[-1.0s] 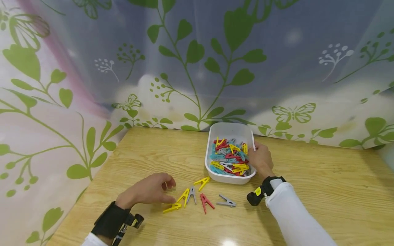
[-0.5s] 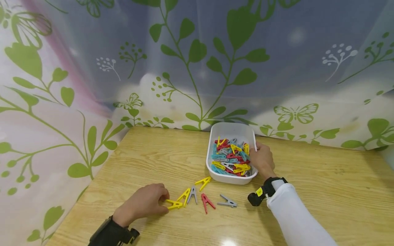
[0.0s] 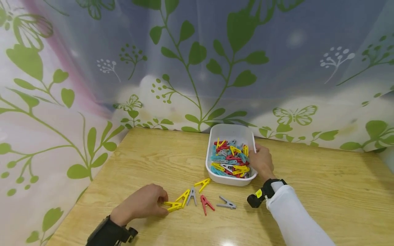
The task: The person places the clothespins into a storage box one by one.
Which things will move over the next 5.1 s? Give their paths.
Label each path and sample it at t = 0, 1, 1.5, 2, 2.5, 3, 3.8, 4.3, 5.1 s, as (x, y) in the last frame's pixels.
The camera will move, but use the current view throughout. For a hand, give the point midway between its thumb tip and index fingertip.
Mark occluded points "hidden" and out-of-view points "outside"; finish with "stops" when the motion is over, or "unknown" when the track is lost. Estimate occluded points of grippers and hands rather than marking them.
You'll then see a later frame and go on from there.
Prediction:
yellow clothespin: (174, 206) (224, 146) (229, 147) (229, 147) (229, 147) (229, 147) (229, 147) hidden hidden
yellow clothespin: (184, 197) (184, 197) (184, 197) (184, 197) (185, 196) (185, 195) (196, 155) (229, 143) hidden
left hand: (171, 201) (218, 148) (220, 143) (195, 174) (184, 200) (183, 199) (194, 162) (223, 150) (197, 169)

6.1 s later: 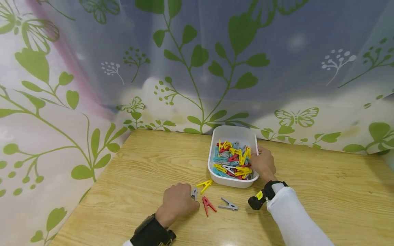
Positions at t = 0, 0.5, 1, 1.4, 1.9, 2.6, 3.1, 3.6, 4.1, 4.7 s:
gray clothespin: (195, 193) (186, 170) (211, 147) (231, 140) hidden hidden hidden hidden hidden hidden
yellow clothespin: (206, 184) (206, 184) (206, 184) (206, 184) (206, 184) (206, 184) (204, 184) (195, 175) (202, 153) (231, 144)
left hand: (192, 198) (183, 177) (208, 153) (224, 147) (213, 146) (202, 184) (198, 186) (190, 178) (199, 157) (226, 149)

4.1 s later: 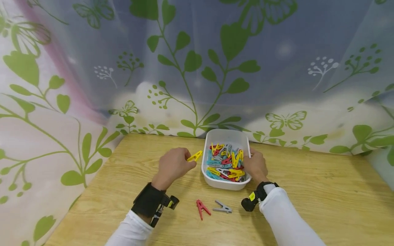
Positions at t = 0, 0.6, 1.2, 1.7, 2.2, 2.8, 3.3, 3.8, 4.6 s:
yellow clothespin: (195, 156) (224, 147) hidden hidden hidden hidden hidden hidden hidden
red clothespin: (202, 208) (202, 208) (202, 208) (202, 211) (204, 210) (203, 203) (204, 175) (218, 147) hidden
left hand: (193, 160) (219, 152) (212, 172) (204, 212) (207, 211) (206, 206) (209, 178) (222, 151) (221, 176)

